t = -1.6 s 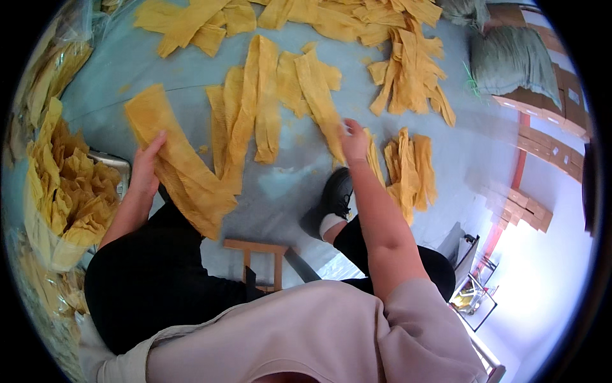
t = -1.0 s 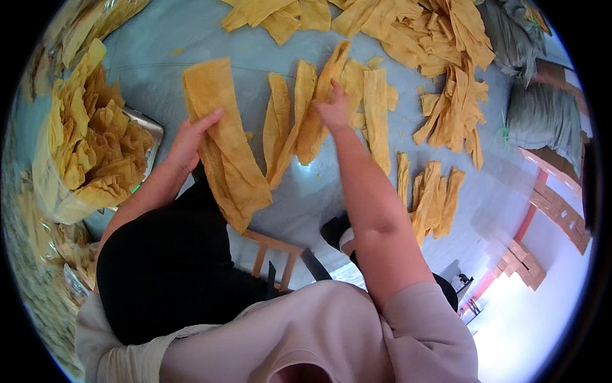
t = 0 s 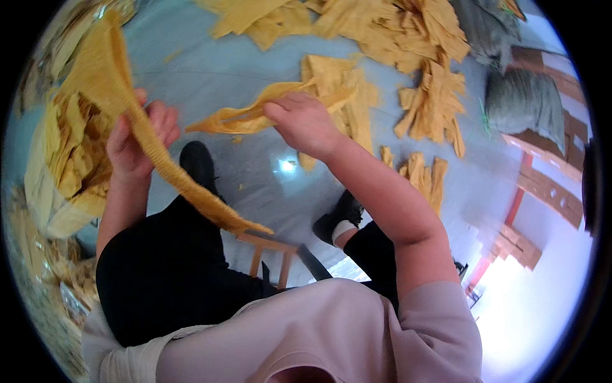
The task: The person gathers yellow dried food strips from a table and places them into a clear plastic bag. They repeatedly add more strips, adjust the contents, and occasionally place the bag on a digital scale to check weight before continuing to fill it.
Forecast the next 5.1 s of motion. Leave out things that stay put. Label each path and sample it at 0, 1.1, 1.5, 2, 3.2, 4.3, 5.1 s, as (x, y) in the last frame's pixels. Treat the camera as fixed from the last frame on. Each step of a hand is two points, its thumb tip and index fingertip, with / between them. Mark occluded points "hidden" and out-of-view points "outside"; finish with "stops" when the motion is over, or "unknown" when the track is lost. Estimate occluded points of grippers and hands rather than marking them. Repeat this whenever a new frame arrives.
bundle of wide yellow dried strips: (148, 139) (210, 139) (204, 133) (203, 132) (190, 122) (222, 135) (200, 127)
narrow yellow dried strip: (314, 84) (321, 110) (325, 118) (452, 140) hidden hidden hidden
handful of yellow dried strips: hidden hidden hidden hidden (409, 77) (353, 99) (207, 85)
left hand: (120, 121)/(146, 96) (192, 113)/(202, 106) (184, 105)/(195, 96) (177, 101)/(189, 92) (173, 94)/(180, 93) (214, 111)/(219, 105) (182, 103)/(183, 90)
right hand: (283, 125)/(273, 117) (319, 131)/(332, 108) (328, 141)/(330, 124) (452, 184)/(460, 176) (389, 106)/(408, 99) (366, 72)/(368, 68) (247, 88)/(257, 77)

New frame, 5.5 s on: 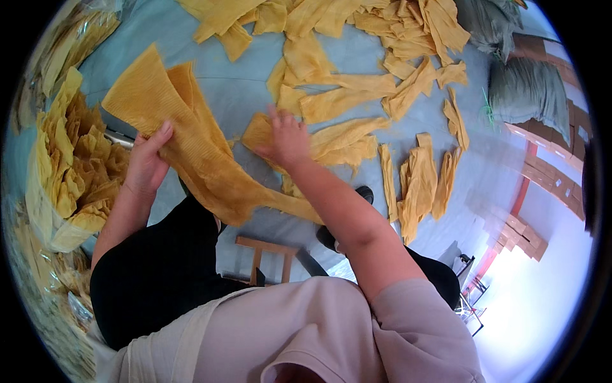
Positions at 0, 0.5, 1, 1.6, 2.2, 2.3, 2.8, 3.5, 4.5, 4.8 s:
bundle of wide yellow dried strips: (186, 142) (194, 150) (200, 136) (201, 164) (201, 165) (203, 167) (198, 165) (225, 137) (407, 206) (474, 310)
wide yellow dried strip: (273, 148) (292, 107) (218, 89) hidden hidden hidden hidden hidden hidden hidden
folded yellow dried strip: hidden hidden (299, 120) (293, 113) (417, 173) (434, 183) (434, 183) hidden hidden hidden
flat yellow dried strip: (342, 101) (342, 101) (342, 101) (342, 101) (342, 101) (342, 101) (371, 96) (443, 207) hidden hidden
left hand: (164, 125)/(166, 106) (166, 130)/(175, 109) (178, 124)/(175, 93) (181, 140)/(180, 125) (177, 141)/(178, 131) (179, 140)/(181, 130) (174, 146)/(175, 131) (168, 5)/(185, 6) (457, 182)/(432, 120) unknown
right hand: (266, 146)/(273, 115) (297, 91)/(295, 75) (211, 90)/(225, 80) (300, 143)/(312, 115) (401, 153)/(395, 152) (382, 121)/(380, 127) (372, 87)/(377, 84) (434, 180)/(443, 166) (469, 197)/(467, 145) (443, 333)/(491, 206)

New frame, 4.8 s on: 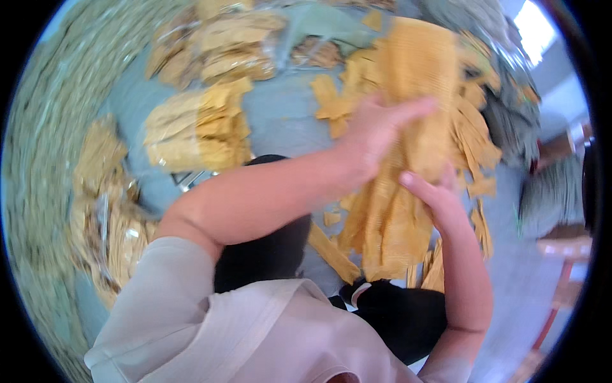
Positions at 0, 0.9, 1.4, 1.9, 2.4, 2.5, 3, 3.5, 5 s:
bundle of wide yellow dried strips: (406, 153) (231, 100) (242, 129) (230, 127) (208, 136) (219, 134) (204, 120) hidden hidden
clear plastic bag of yellow strips: (199, 126) (188, 136) (185, 136) (184, 138) (188, 141) (192, 138) (197, 139) (201, 128) (201, 128)
left hand: (428, 104)/(422, 94) (202, 131)/(199, 126) (199, 125)/(192, 126) (196, 128)/(190, 129) (200, 129)/(198, 130) (202, 128)/(199, 128) (211, 132)/(208, 132) (196, 144)/(197, 142) (324, 119)/(325, 107)
right hand: (401, 174)/(412, 138) (232, 111)/(233, 84) (237, 135)/(239, 123) (222, 132)/(228, 120) (231, 132)/(227, 95) (250, 144)/(254, 106) (230, 117)/(225, 106) (249, 124)/(249, 107) (394, 123)/(404, 129)

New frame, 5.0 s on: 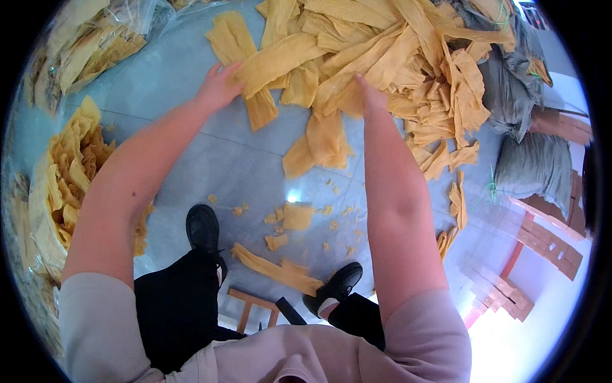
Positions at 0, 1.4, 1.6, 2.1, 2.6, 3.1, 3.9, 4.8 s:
clear plastic bag of yellow strips: (67, 182) (67, 182) (67, 182) (67, 182) (78, 211) (73, 225) (58, 247) (54, 279)
bundle of long yellow dried strips: (279, 62) (256, 157) (283, 161) (205, 222) (62, 242) (84, 229) (93, 205) hidden
broad yellow dried strip: (359, 72) (310, 145) (334, 126) hidden hidden hidden hidden hidden
left hand: (240, 84)/(240, 62) (265, 128)/(269, 129) (291, 125)/(301, 129) (124, 182)/(122, 70) (65, 179)/(64, 175) (45, 191)/(49, 171) (53, 208)/(47, 192) (184, 292)/(182, 288)
right hand: (358, 76)/(371, 81) (309, 140)/(319, 139) (305, 154)/(310, 134) (229, 265)/(252, 179) (63, 267)/(35, 186) (76, 248)/(72, 185) (85, 202)/(94, 135) (115, 353)/(97, 335)

